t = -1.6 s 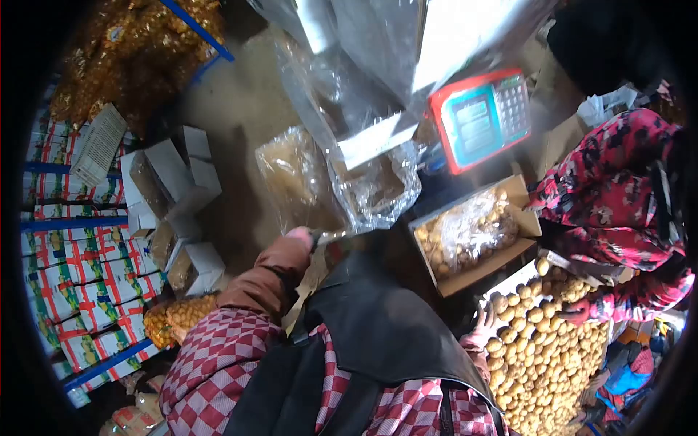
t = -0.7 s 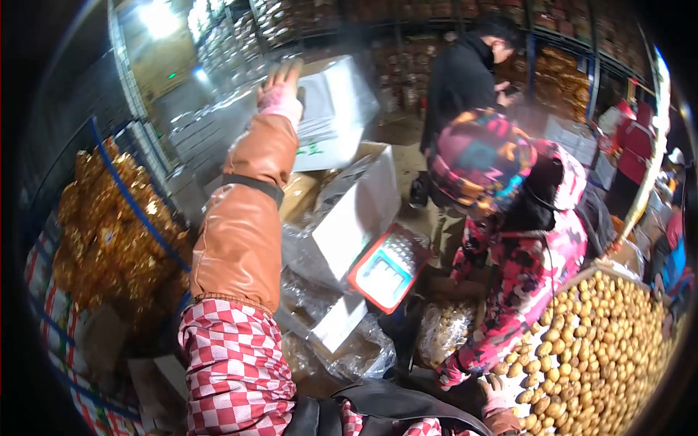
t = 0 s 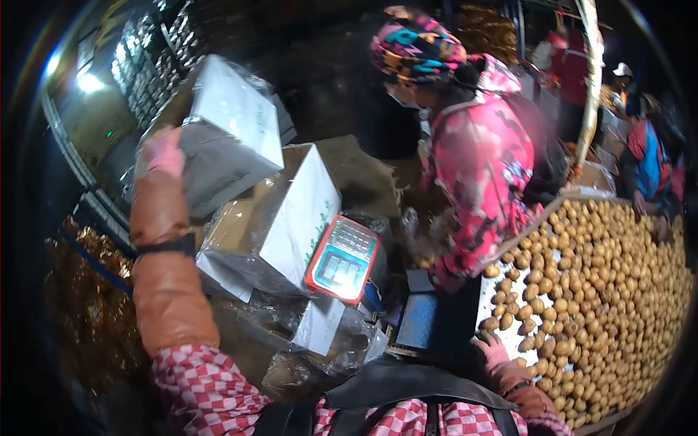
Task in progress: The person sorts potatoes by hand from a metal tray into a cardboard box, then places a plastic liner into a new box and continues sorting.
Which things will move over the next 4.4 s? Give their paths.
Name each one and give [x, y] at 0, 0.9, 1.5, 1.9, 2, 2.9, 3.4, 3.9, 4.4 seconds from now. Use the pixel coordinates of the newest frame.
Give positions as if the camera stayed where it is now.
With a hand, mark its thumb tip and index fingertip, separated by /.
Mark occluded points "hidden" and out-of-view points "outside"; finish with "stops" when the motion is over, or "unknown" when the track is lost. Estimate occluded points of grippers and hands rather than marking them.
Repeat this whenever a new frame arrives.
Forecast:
white cardboard box with plastic liner: [218, 136] [607, 299] [576, 326] [559, 322] [562, 322] [404, 336] [414, 337] [428, 316] [436, 315]
left hand: [171, 150]/[179, 135] [562, 347]/[576, 342] [539, 350]/[557, 351] [507, 312]/[510, 297] [512, 315]/[516, 308] [353, 333]/[344, 325] [376, 332]/[369, 330] [403, 322]/[400, 320] [421, 316]/[418, 314]
right hand: [480, 355]/[476, 340] [643, 367]/[677, 316] [576, 391]/[577, 377] [562, 404]/[572, 382] [560, 407]/[572, 382] [566, 382]/[570, 368] [561, 379]/[562, 368] [569, 346]/[578, 333] [569, 335]/[573, 326]

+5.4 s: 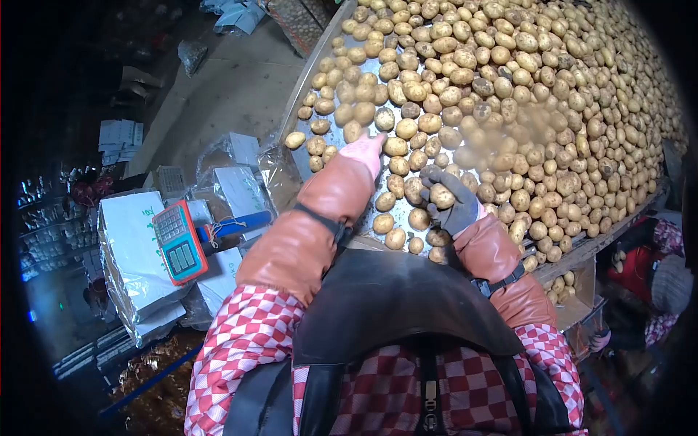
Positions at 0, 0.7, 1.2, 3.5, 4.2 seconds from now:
handful of yellow potatoes: [442, 196] [451, 182] [451, 173] [525, 319] hidden
left hand: [379, 160]/[385, 136] [382, 115]/[380, 100] [412, 111]/[398, 87] [452, 209]/[456, 195] [373, 194]/[380, 171]
right hand: [440, 192]/[435, 172] [472, 161]/[438, 155] [445, 171]/[440, 153] [535, 326]/[538, 315] [497, 247]/[494, 248]

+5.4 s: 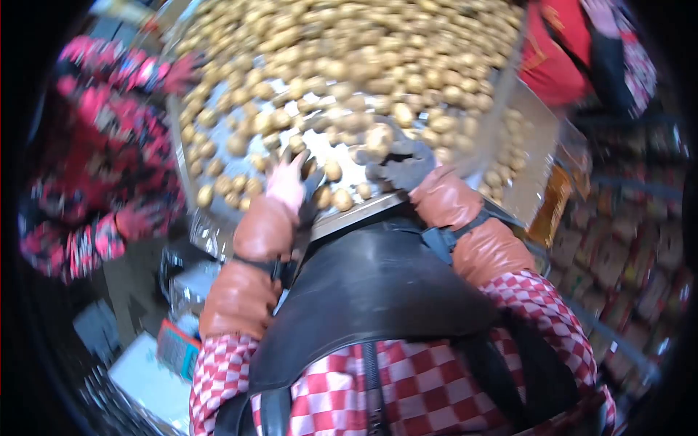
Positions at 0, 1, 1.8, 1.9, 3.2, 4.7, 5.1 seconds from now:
yellow potato: hidden hidden [434, 89] [490, 127] hidden hidden hidden
left hand: [318, 172]/[301, 150] [321, 194]/[314, 171] [316, 209]/[315, 186] [314, 208]/[315, 185] stops
right hand: [389, 147]/[376, 120] [403, 99]/[398, 102] [433, 101]/[435, 77] [491, 124]/[480, 109] [451, 126]/[441, 105] [586, 165]/[575, 166] [594, 180]/[593, 181]

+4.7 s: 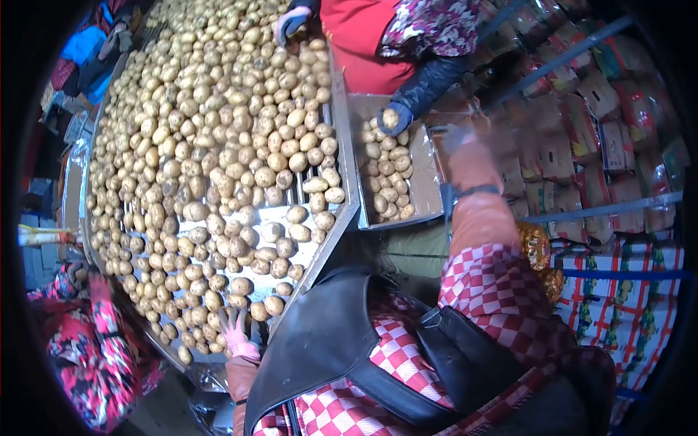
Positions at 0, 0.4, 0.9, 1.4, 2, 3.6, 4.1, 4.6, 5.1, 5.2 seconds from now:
left hand: [258, 325]/[248, 310] [258, 326]/[247, 310] [258, 325]/[247, 311] [257, 329]/[247, 309] [262, 344]/[249, 332] [237, 354]/[231, 342] [225, 331]/[211, 321] [222, 312]/[209, 301] [232, 317]/[223, 308] [243, 303]/[231, 292]
right hand: [460, 120]/[451, 129] [479, 124]/[480, 124] [479, 126]/[481, 121] [425, 142]/[421, 133] [252, 268]/[242, 259] [322, 207]/[315, 212] [227, 251]/[220, 240] [231, 247]/[220, 244] [381, 162]/[357, 168] [352, 184]/[338, 185]

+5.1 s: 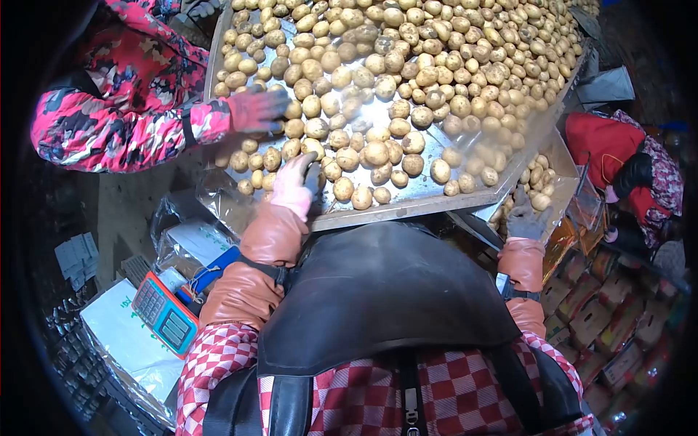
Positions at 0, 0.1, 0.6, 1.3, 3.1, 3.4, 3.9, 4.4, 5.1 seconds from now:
left hand: [325, 168]/[324, 153] [350, 168]/[351, 148] [339, 186]/[338, 162] [261, 138]/[251, 141] [272, 251]/[274, 251] [268, 268]/[264, 263] [294, 202]/[289, 189] [304, 147]/[295, 141] [304, 92]/[297, 83]
right hand: [546, 192]/[527, 176] [515, 182]/[501, 169] [385, 155]/[383, 144] [354, 154]/[351, 145] [502, 136]/[493, 119] [359, 128]/[352, 98] [395, 132]/[394, 124] [380, 155]/[375, 151] [359, 123]/[342, 120]

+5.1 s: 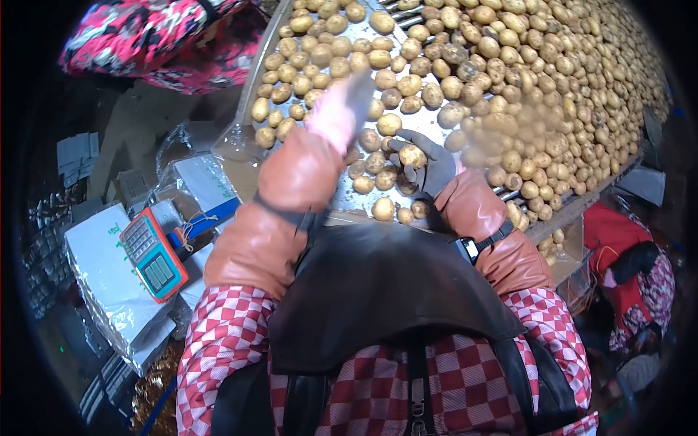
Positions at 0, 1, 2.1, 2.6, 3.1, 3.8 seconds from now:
dirt-spotted potato: [412, 157] hidden [451, 209] [480, 222] hidden hidden
dirt-spotted potato: hidden hidden [450, 186] [482, 201] [596, 297] hidden
left hand: [374, 90]/[369, 74] [294, 171]/[293, 160] [385, 167]/[384, 134] [400, 162]/[411, 125] [374, 149]/[385, 113] [359, 158]/[344, 124]
right hand: [417, 145]/[400, 133] [417, 169]/[413, 162] [477, 193]/[459, 171] [499, 209]/[488, 188] [587, 286]/[589, 282] [463, 178]/[456, 168]

